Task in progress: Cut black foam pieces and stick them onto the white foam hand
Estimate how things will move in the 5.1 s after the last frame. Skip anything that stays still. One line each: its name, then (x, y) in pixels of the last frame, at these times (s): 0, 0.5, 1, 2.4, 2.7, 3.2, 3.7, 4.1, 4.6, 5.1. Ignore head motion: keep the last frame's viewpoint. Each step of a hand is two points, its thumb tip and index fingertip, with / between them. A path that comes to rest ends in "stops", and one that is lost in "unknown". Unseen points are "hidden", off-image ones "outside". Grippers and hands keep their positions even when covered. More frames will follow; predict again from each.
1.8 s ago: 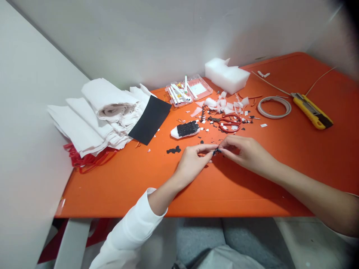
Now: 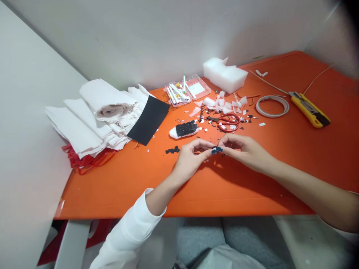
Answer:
left hand: (217, 151)/(214, 148) (214, 149)/(211, 150) (214, 150)/(211, 151) (211, 152)/(210, 156) (210, 152)/(210, 156) (212, 151)/(211, 156) (213, 148)/(211, 153) (214, 148)/(213, 152) stops

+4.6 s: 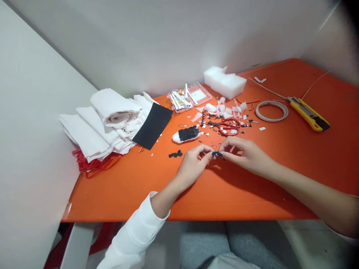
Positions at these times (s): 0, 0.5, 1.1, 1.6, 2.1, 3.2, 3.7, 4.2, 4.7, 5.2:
small black scalloped strip: (217, 153) (217, 155) (219, 152) (218, 153) (222, 146) (216, 152) (219, 152) stops
right hand: (220, 153)/(221, 155) (220, 154)/(221, 158) (221, 153)/(221, 157) (219, 155)/(219, 158) (226, 145)/(223, 146) (221, 152)/(220, 154) (220, 152)/(219, 156) (219, 151)/(221, 156) (219, 154)/(219, 157) (219, 153)/(222, 158)

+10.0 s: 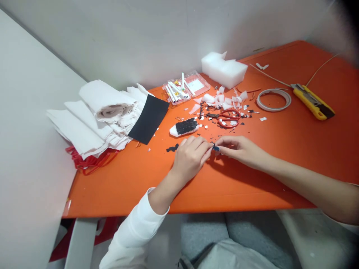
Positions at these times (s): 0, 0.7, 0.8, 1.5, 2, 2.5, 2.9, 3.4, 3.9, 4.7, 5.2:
left hand: (211, 150)/(211, 147) (210, 148)/(211, 150) (210, 148)/(211, 150) (203, 146)/(205, 145) (203, 145)/(208, 140) (211, 148)/(214, 149) (210, 146)/(210, 148) (213, 150)/(214, 145) (210, 149)/(216, 140) (209, 149)/(215, 143) (205, 146)/(208, 133)
right hand: (215, 149)/(214, 153) (216, 152)/(218, 154) (216, 151)/(218, 154) (216, 146)/(218, 151) (218, 143)/(219, 148) (217, 148)/(220, 156) (217, 145)/(218, 145) (222, 143)/(221, 145) (220, 143)/(221, 145) (223, 146)/(221, 149) (222, 146)/(222, 148)

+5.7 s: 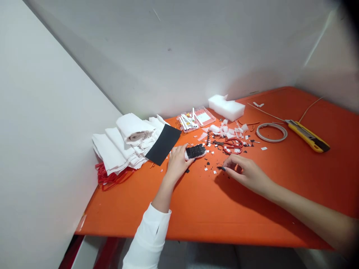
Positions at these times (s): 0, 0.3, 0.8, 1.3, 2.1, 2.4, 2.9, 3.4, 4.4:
small black scalloped strip: (220, 168) (224, 161) (226, 160) (226, 160) (226, 164) (225, 164) (225, 163) (225, 161) hidden
white foam shape with black scales: (194, 152) (203, 156) (209, 160) (209, 161) (211, 162) (211, 162) (211, 163) (212, 163) (216, 167)
left hand: (193, 159)/(189, 145) (203, 164)/(199, 150) (210, 171)/(204, 155) (211, 171)/(204, 155) (211, 173)/(206, 158) (211, 173)/(207, 158) (212, 173)/(207, 158) (211, 174)/(207, 158) (216, 178)/(213, 160)
right hand: (225, 168)/(224, 170) (226, 161)/(228, 165) (228, 160)/(229, 162) (228, 160)/(229, 162) (229, 163)/(228, 166) (229, 163)/(229, 165) (229, 164)/(229, 165) (227, 159)/(229, 161) (223, 172)/(226, 172)

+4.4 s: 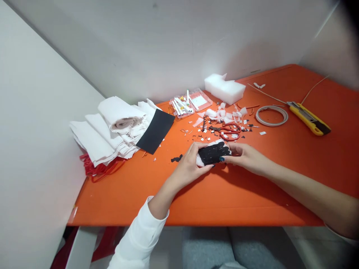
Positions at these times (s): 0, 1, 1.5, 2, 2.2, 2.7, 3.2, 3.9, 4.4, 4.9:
white foam shape with black scales: (213, 154) (215, 161) (211, 158) (217, 150) (217, 151) (204, 148) (209, 152) (201, 153) (203, 152) (205, 151)
thin white stick: (188, 97) (188, 97) (188, 97) (188, 97) (188, 97) (188, 97) (188, 97) (188, 97) (184, 98) (178, 86)
left hand: (212, 165)/(209, 147) (212, 159)/(208, 158) (202, 153)/(203, 149) (211, 165)/(205, 141) (210, 165)/(206, 143) (200, 158)/(195, 143) (206, 162)/(207, 146) (198, 161)/(204, 157) (202, 165)/(207, 159) (199, 157)/(199, 146)
right hand: (220, 160)/(222, 158) (218, 158)/(222, 159) (219, 150)/(216, 152) (228, 140)/(226, 136) (225, 143)/(223, 141) (227, 142)/(220, 140) (196, 113)/(192, 116) (168, 114)/(170, 111) (164, 112)/(166, 108) (168, 93)/(167, 93)

